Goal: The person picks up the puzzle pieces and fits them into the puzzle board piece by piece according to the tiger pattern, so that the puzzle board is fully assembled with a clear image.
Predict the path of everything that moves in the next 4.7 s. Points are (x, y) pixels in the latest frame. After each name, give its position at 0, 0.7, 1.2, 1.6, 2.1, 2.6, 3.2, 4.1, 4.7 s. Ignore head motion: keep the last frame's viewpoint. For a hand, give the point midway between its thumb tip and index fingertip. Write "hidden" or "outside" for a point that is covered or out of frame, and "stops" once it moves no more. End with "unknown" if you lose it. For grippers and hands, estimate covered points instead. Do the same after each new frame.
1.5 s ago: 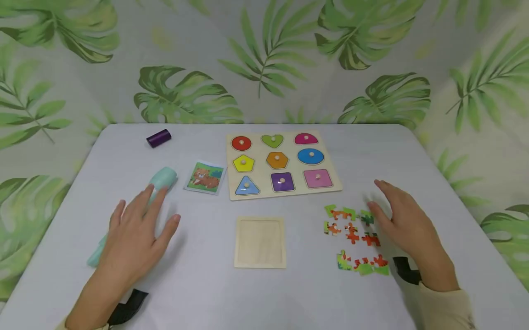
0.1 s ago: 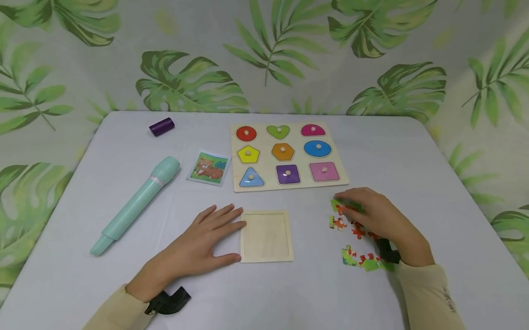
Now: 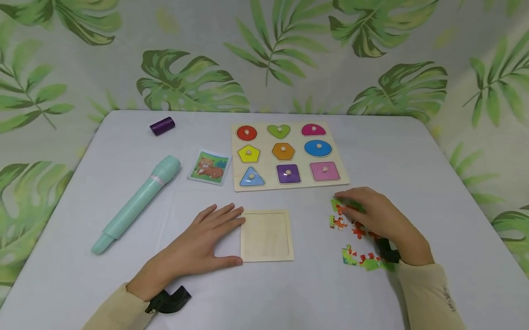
green and orange corner jigsaw piece: (337, 204) (336, 203) (335, 200) (329, 197) (315, 194) (295, 196) (275, 202) (252, 219) (250, 220)
right hand: (342, 205) (342, 205) (341, 203) (335, 199) (319, 196) (299, 199) (279, 204) (257, 218) (255, 221)

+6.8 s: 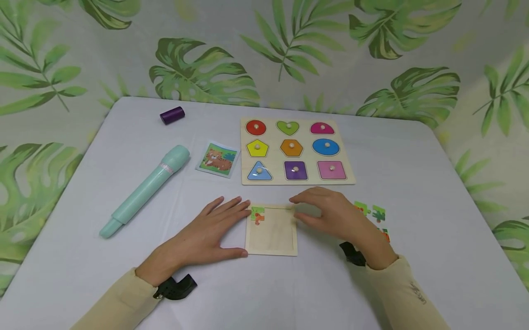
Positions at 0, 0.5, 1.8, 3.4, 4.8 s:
green and orange edge jigsaw piece: (362, 207) (362, 207) (362, 207) (357, 205) (346, 202)
right hand: (296, 210) (318, 207) (355, 205) (361, 207) (351, 205)

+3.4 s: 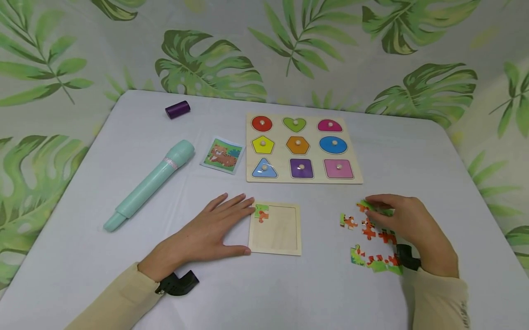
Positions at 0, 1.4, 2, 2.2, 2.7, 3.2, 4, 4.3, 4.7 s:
green and orange edge jigsaw piece: (365, 206) (354, 202) (343, 198) (334, 196) (315, 195) (298, 199) (277, 210) (275, 211) (273, 213)
right hand: (368, 208) (359, 206) (345, 202) (338, 200) (319, 200) (301, 202) (283, 210) (280, 212) (279, 214)

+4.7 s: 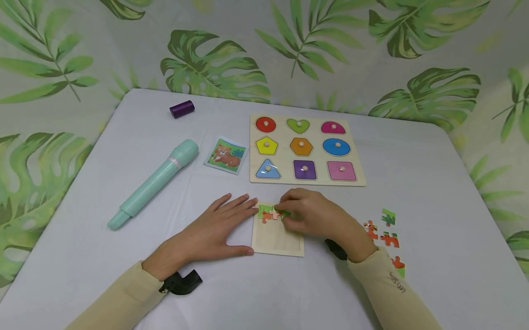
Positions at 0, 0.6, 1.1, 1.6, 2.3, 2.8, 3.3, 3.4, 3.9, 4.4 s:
right hand: (282, 214) (281, 215) (281, 216) (279, 216) (284, 214) (305, 212) (333, 210) (338, 210) (368, 209) (379, 213)

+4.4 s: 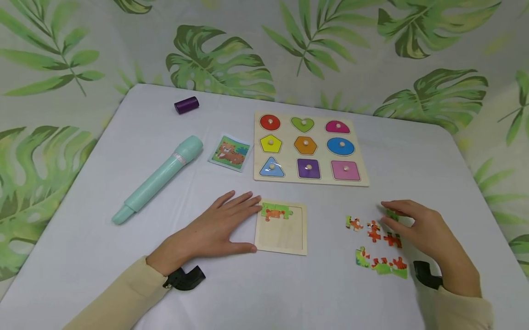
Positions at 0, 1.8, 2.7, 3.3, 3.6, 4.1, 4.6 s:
dark green leafy corner jigsaw piece: (393, 215) (391, 216) (379, 207) (357, 200) (347, 198) (325, 200) (312, 206)
right hand: (383, 214) (392, 219) (381, 210) (358, 203) (347, 202) (327, 204) (315, 210)

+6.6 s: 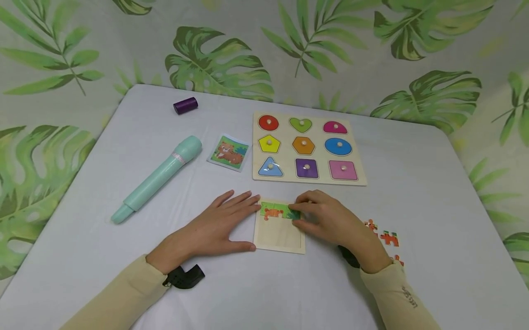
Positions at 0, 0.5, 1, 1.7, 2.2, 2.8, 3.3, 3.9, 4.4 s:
orange, white and green jigsaw piece: (351, 223) (351, 223) (351, 223) (351, 223) (351, 223) (351, 223) (351, 221) (350, 217) (339, 213)
right hand: (295, 216) (295, 215) (339, 198) (352, 209) (352, 214) (351, 219) (350, 222) (350, 219) (340, 215)

